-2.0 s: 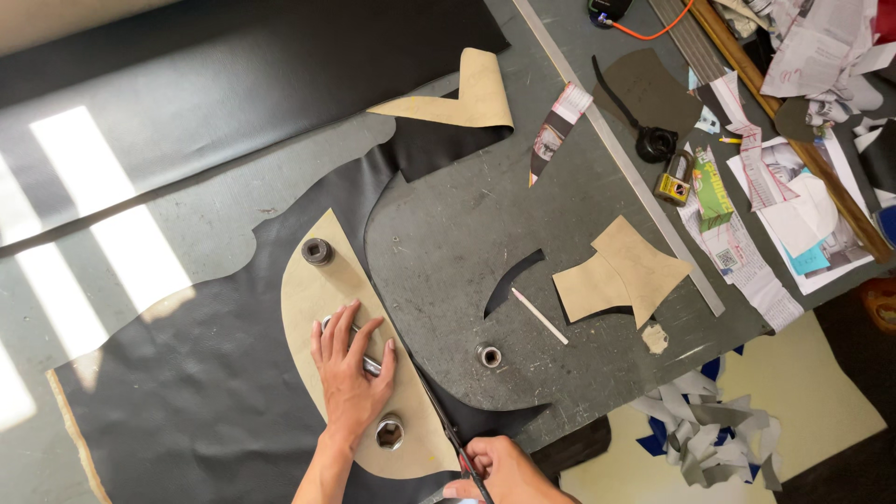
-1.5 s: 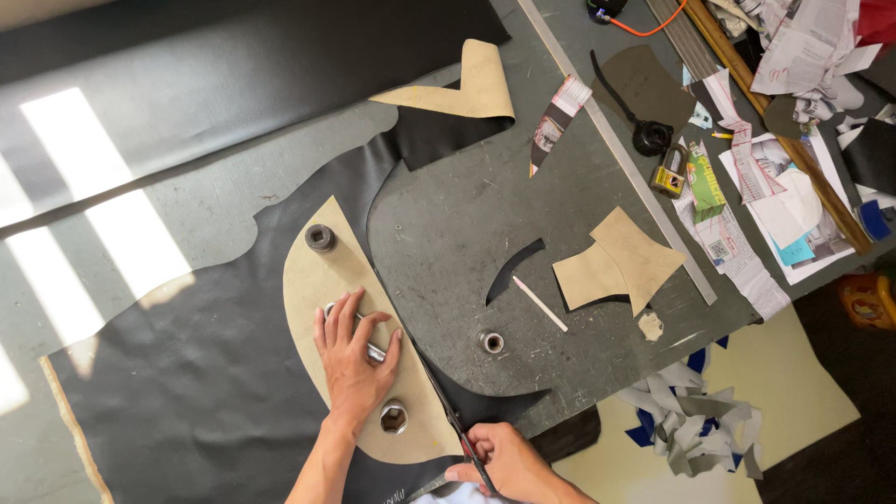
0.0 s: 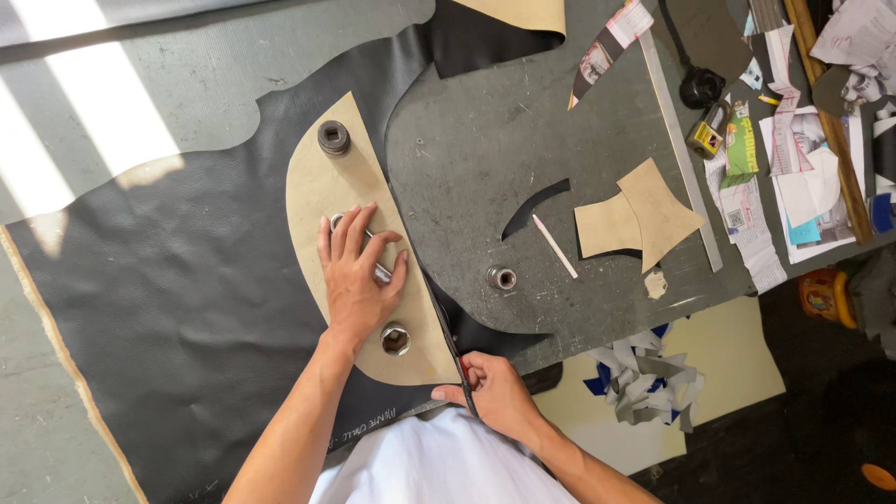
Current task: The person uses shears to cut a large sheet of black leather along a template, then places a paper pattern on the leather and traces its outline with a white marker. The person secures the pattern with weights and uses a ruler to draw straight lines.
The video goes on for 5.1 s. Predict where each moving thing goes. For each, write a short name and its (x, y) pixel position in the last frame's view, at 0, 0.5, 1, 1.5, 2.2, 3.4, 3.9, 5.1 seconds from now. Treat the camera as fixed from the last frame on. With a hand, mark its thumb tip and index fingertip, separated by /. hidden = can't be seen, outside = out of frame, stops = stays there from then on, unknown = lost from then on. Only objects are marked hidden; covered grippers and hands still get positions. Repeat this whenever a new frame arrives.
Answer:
shears with red and black handles: (455, 353) (453, 346) (449, 340) (450, 339) (449, 339) (455, 326) (451, 317) (446, 298)
left hand: (402, 253)/(395, 240) (403, 255)/(395, 242) (401, 255)/(394, 238) (402, 256)/(395, 240) (401, 257)/(395, 233) (404, 253)/(403, 229) (403, 252)/(401, 225) (405, 252)/(395, 220)
right hand: (434, 395)/(446, 384) (431, 386)/(448, 378) (427, 378)/(446, 373) (429, 381)/(449, 375) (429, 381)/(451, 375) (437, 370)/(451, 363) (432, 360)/(448, 353) (427, 344)/(441, 335)

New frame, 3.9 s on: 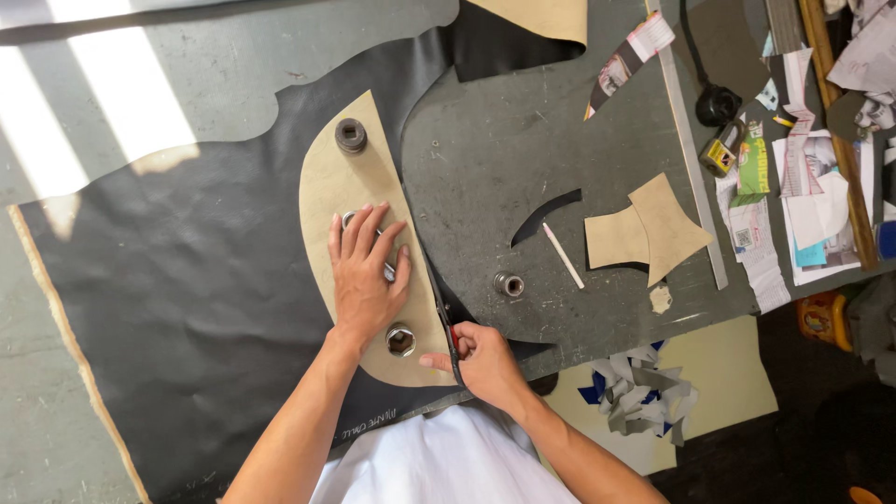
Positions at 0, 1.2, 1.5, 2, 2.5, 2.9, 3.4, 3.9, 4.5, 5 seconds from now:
shears with red and black handles: (445, 319) (442, 299) (440, 298) (436, 291) (425, 274) (415, 248) (402, 222) (394, 199) (392, 178) (388, 166)
left hand: (401, 251)/(401, 223) (404, 251)/(396, 217) (383, 188)/(324, 126) (382, 159)/(358, 110) (364, 146)/(346, 120) (357, 142)/(343, 120) (355, 137)/(342, 120) (355, 132)/(342, 115) (355, 128)/(342, 111) (356, 123)/(342, 108)
right hand: (424, 362)/(440, 355) (420, 345)/(435, 336) (421, 343)/(435, 336) (416, 333)/(427, 324) (403, 312)/(418, 306) (390, 286)/(406, 282) (376, 262)/(393, 257) (370, 240)/(389, 236) (366, 217)/(389, 217) (362, 203)/(381, 201)

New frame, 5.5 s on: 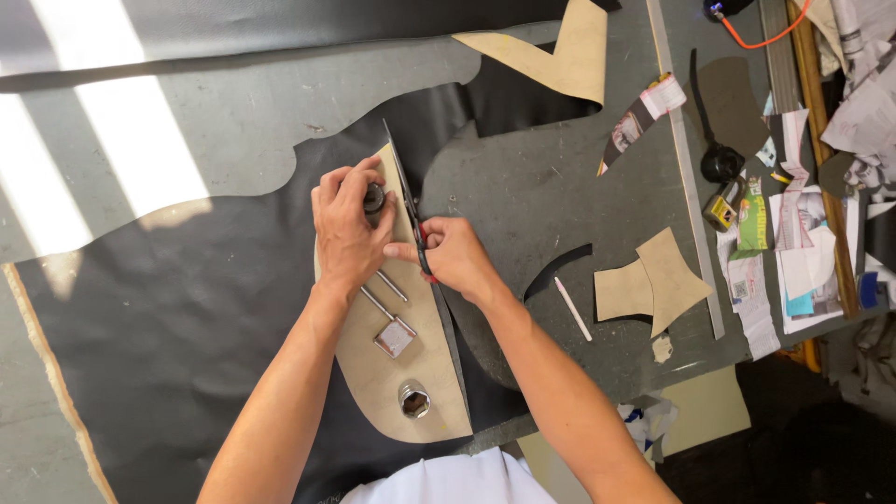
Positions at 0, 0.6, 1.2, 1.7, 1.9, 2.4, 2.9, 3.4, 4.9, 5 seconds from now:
shears with red and black handles: (413, 213) (403, 190) (469, 313) (516, 383) (530, 369) (542, 426) (542, 414) (544, 420) (540, 427) (539, 427)
large black leather sheet: (182, 357) (182, 357) (182, 357) (182, 357) (182, 357) (182, 357) (248, 440) (252, 445) stops
long black leather offcut: hidden hidden (454, 286) (460, 282) (494, 274) (506, 276) stops
left hand: (391, 198)/(379, 185) (388, 200)/(377, 186) (397, 204)/(376, 165) (366, 358)/(334, 334) (406, 426)/(377, 404) (441, 431)/(389, 405) (443, 457)/(444, 441) (446, 453)/(447, 440) stops
right hand: (389, 251)/(413, 253) (379, 223)/(400, 221) (461, 366)/(481, 352) (516, 427)/(526, 412) (528, 423)/(538, 405) (580, 476)/(572, 449) (587, 456)/(569, 426) (583, 464)/(573, 431) (578, 475)/(568, 443) (577, 475)/(564, 442)

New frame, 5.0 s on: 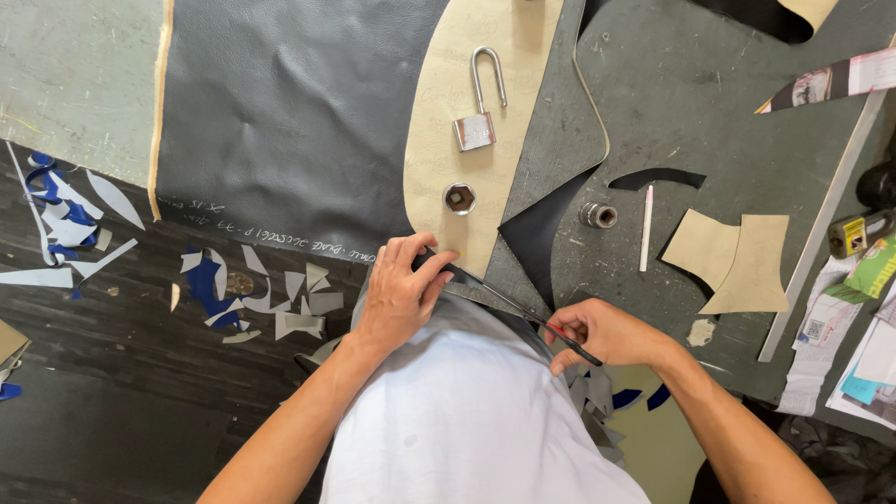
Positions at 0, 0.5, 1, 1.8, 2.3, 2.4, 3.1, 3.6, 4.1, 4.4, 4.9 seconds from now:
shears with red and black handles: (536, 319) (531, 327) (510, 317) (505, 324) (491, 310) (491, 313) (466, 311) (441, 308) (416, 310) (403, 312) (389, 307)
large black leather sheet: (290, 123) (293, 102) (297, 74) (298, 79) (284, 120) (283, 123) (286, 112) (282, 83) (285, 69) (278, 50) (272, 41)
left hand: (449, 277)/(451, 255) (449, 277)/(447, 247) (450, 281)/(442, 239) (416, 256)/(423, 220) (410, 265)/(415, 222) (412, 267)/(416, 223) (411, 273)/(398, 215) (394, 262)/(379, 236) (361, 284)/(364, 248) (347, 267)/(356, 244) (336, 257)/(338, 241)
right hand: (550, 376)/(552, 348) (536, 372)/(541, 344) (520, 374)/(528, 350) (509, 375)/(518, 351) (494, 368)/(504, 347) (493, 370)/(506, 351) (460, 370)/(473, 352) (427, 361)/(443, 344) (386, 351)/(407, 338) (365, 341)/(388, 333) (351, 320)/(375, 314)

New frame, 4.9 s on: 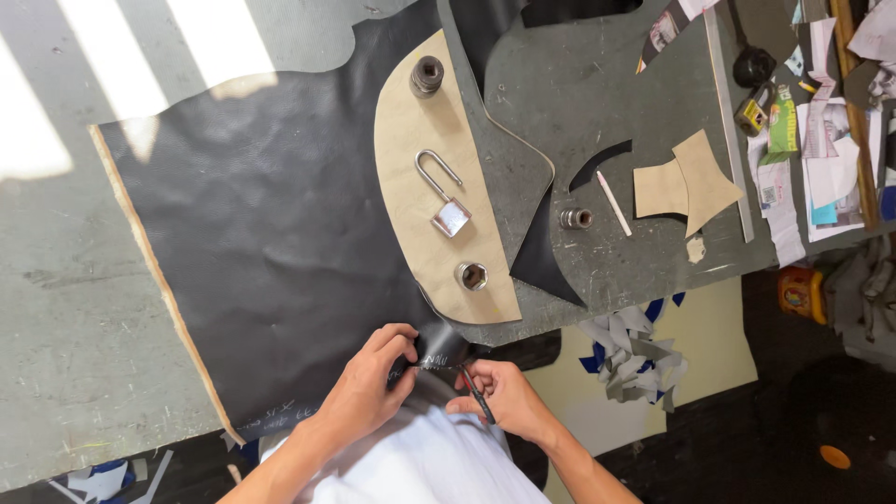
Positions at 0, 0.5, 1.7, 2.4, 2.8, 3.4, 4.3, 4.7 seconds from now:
shears with red and black handles: (469, 378) (468, 383) (436, 340) (406, 281) (385, 244) (360, 195) (341, 137) (336, 117)
large black leather sheet: (280, 245) (282, 247) (274, 241) (260, 224) (251, 212) (234, 182) stops
left hand: (415, 370)/(410, 357) (382, 350)/(378, 339) (378, 354)/(376, 343) (357, 352)/(372, 321) (346, 351)/(363, 311) (344, 346)/(358, 314) (354, 351)/(364, 329) (351, 348)/(367, 322)
right hand: (449, 409)/(460, 390) (442, 401)/(454, 384) (408, 357)/(435, 355) (380, 314)/(392, 314) (360, 281)/(373, 280) (328, 224)/(342, 235) (304, 151)/(313, 176) (302, 122)/(305, 149)

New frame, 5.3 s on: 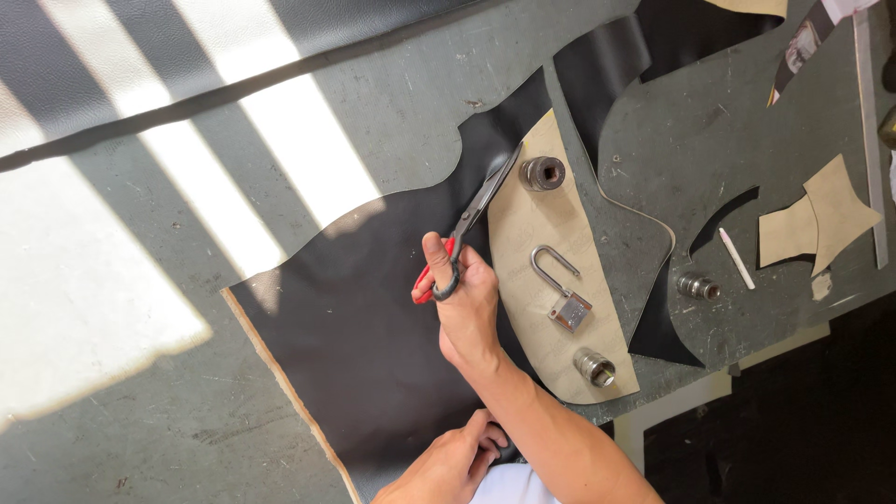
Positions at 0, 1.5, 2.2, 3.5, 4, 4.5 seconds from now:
shears with red and black handles: (462, 227) (489, 180) (521, 369) (673, 291) (712, 293) (708, 296)
tan half-moon template: (553, 266) (553, 266) (553, 266) (553, 266) (548, 267) (533, 267)
open silver padlock: (566, 298) (566, 298) (566, 298) (654, 216) stops
left hand: (487, 457)/(498, 427) (490, 454)/(502, 422) (490, 426)/(494, 407) (705, 255)/(694, 230) (634, 339)/(615, 326) (615, 338)/(598, 320)
right hand: (436, 239)/(433, 255) (464, 180)/(455, 205) (508, 431)/(519, 415) (659, 327)/(668, 311) (716, 342)/(736, 286) (726, 343)/(732, 295)

